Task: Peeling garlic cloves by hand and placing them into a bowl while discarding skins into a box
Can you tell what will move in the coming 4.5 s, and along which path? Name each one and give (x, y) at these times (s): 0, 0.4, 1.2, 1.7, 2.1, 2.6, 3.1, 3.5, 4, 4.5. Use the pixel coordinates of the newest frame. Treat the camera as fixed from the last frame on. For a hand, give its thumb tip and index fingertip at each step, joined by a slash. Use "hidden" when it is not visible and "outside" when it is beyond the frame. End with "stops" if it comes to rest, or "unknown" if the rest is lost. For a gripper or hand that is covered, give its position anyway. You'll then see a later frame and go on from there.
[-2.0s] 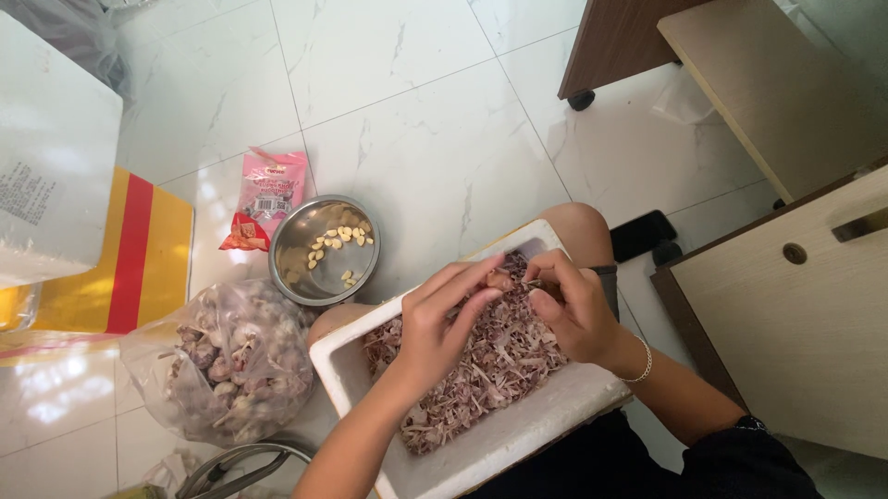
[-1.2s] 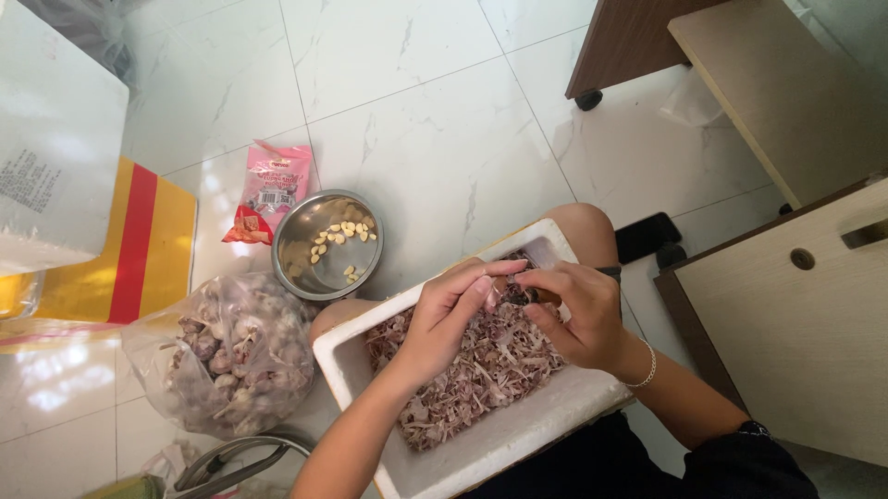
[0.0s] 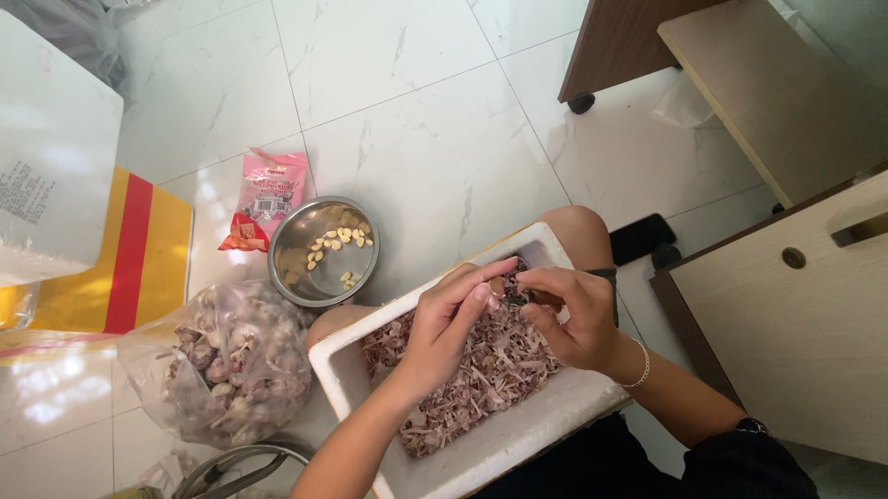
small peeling knife: (534, 295) (535, 301) (532, 294) (528, 293) (533, 302) (541, 304) (543, 300) (542, 304) (528, 299) (524, 313)
right hand: (526, 301)/(521, 274) (526, 309)/(517, 277) (523, 301)/(514, 272) (526, 295)/(520, 272) (522, 307)/(524, 289) (522, 300)/(530, 291) (527, 292)/(532, 286) (525, 300)/(532, 290) (521, 298)/(527, 289) (521, 319)/(528, 305)

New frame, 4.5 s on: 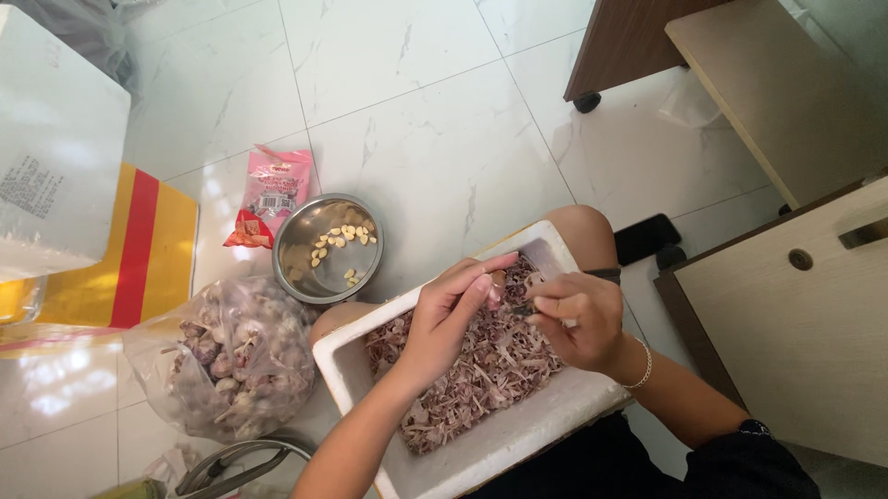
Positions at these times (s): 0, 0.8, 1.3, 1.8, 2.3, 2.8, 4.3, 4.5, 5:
small peeling knife: (527, 310) (509, 303) (516, 301) (523, 298) hidden hidden (520, 278) (523, 279) (527, 281)
right hand: (525, 317)/(532, 303) (519, 304)/(499, 293) (531, 297)/(511, 289) (517, 303)/(506, 280) (521, 298)/(496, 294) (529, 285)/(506, 275) (533, 280)/(521, 276) (534, 281)/(523, 277) (542, 280)/(527, 276)

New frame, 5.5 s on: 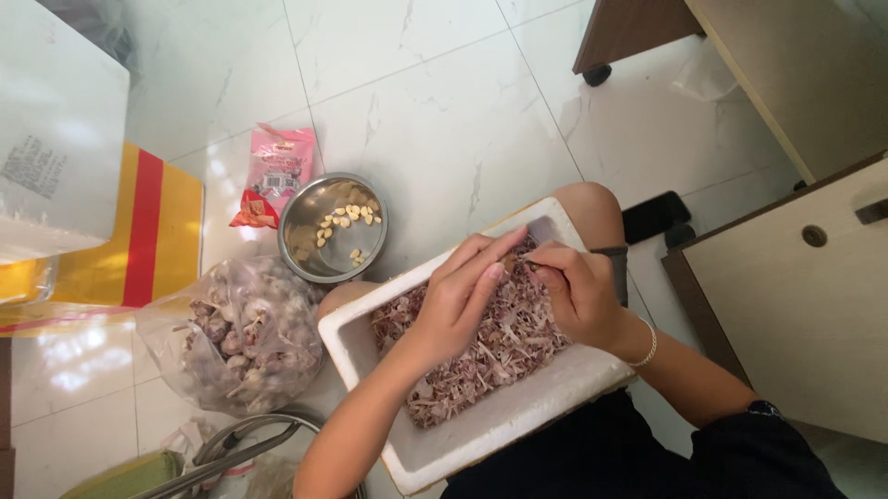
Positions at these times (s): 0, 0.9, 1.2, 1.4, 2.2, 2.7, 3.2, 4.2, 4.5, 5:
small peeling knife: (531, 263) hidden hidden hidden hidden (556, 278) (553, 277) (551, 268) (553, 271) (549, 280)
left hand: (496, 263)/(519, 225) (496, 261)/(518, 221) (493, 261)/(516, 223) (494, 261)/(516, 223) (490, 258)/(514, 223) (521, 273)/(530, 232) (521, 280)/(526, 236) (515, 277)/(519, 244) (514, 273)/(514, 236) (518, 271)/(513, 233)
right hand: (540, 269)/(523, 256) (536, 272)/(527, 263) (533, 273)/(528, 265) (534, 274)/(532, 267) (536, 274)/(525, 264) (525, 266)/(522, 262) (530, 268)/(529, 266) (528, 264)/(524, 265) (529, 265)/(523, 264) (518, 275)/(518, 272)

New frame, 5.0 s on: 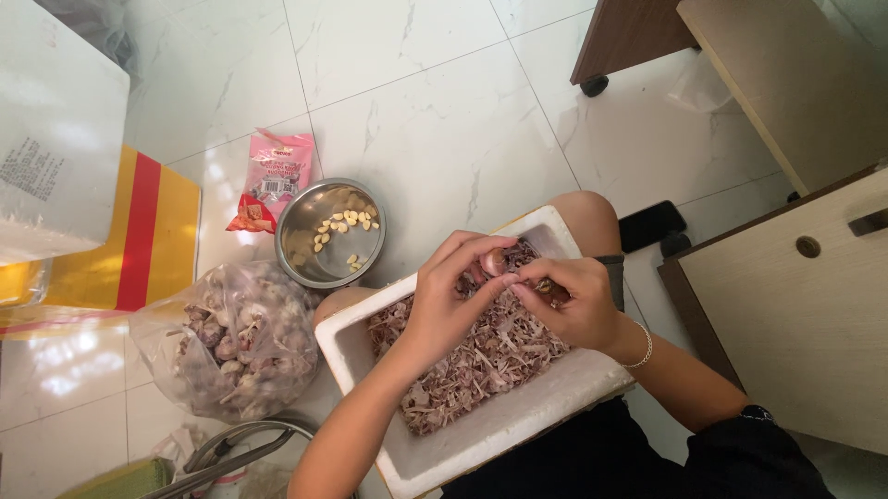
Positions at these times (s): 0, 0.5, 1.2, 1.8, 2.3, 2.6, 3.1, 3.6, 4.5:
garlic clove: (494, 263) (491, 264) (476, 244) (490, 258) (498, 273) (502, 279) stops
small peeling knife: (547, 287) (551, 285) (548, 285) (534, 267) (533, 265) (533, 268) (529, 269) (538, 278) (543, 282)
left hand: (516, 277)/(511, 240) (501, 266)/(514, 238) (473, 258)/(478, 208) (503, 273)/(511, 235) (519, 290)/(517, 242) (520, 298)/(519, 252) (519, 296)/(521, 254) (520, 296)/(522, 253) (524, 302)/(521, 260)
right hand: (516, 281)/(516, 278) (523, 276)/(516, 276) (510, 280)/(517, 300) (532, 271)/(534, 257) (538, 266)/(532, 254) (534, 269)/(539, 260) (528, 271)/(539, 265) (526, 275)/(538, 273) (528, 285)/(541, 282)

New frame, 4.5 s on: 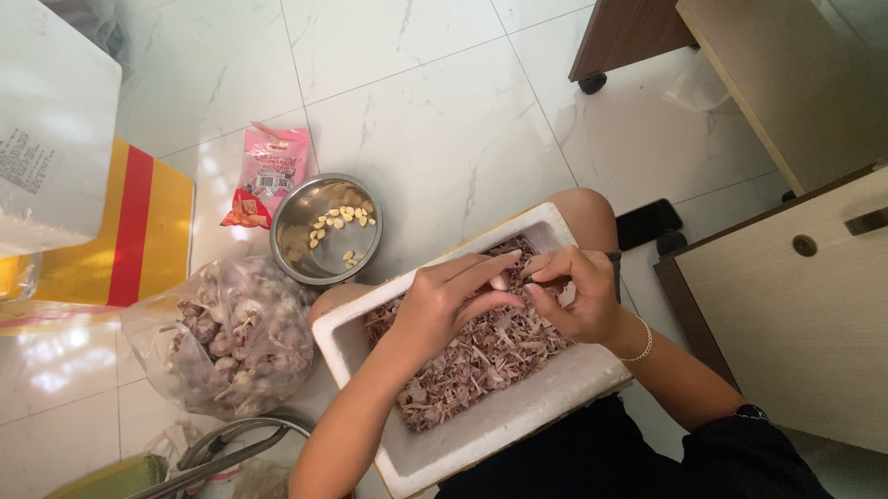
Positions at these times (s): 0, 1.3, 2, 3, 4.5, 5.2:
garlic clove: (498, 281) (508, 281) (507, 283) (493, 261) stops
small peeling knife: (541, 280) (557, 290) (557, 295) (532, 278) (526, 264) (529, 272)
left hand: (524, 299)/(520, 258) (510, 292)/(534, 244) (513, 300)/(517, 277) (498, 275)/(503, 235) (491, 265)/(499, 239) (492, 263)/(501, 239)
right hand: (527, 282)/(540, 280) (523, 284)/(528, 285) (517, 290)/(525, 292) (533, 285)/(516, 260) (531, 268)/(509, 246) (531, 278)/(514, 251)

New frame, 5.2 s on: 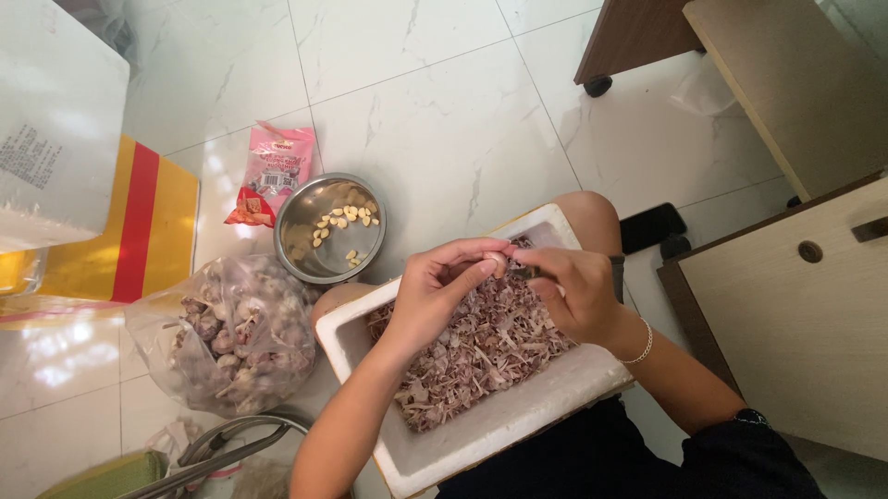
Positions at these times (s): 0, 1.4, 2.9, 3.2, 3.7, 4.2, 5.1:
garlic clove: (495, 263) (455, 276) (502, 235) (507, 232) (502, 226) (510, 231) (512, 236)
small peeling knife: (533, 273) (567, 273) (577, 236) (572, 207) (595, 220) (534, 241) (536, 239)
white foam box of garlic skins: (475, 345) (470, 371) (478, 323) stops
left hand: (496, 264)/(506, 240) (466, 277)/(476, 251) (500, 236)/(512, 218) (504, 233)/(518, 216) (500, 225)/(512, 209) (511, 231)/(523, 214) (512, 234)/(522, 218)
right hand: (535, 279)/(518, 251) (545, 286)/(556, 264) (562, 250)/(563, 204) (560, 231)/(563, 192) (568, 226)/(583, 203) (535, 246)/(528, 217) (543, 244)/(528, 219)

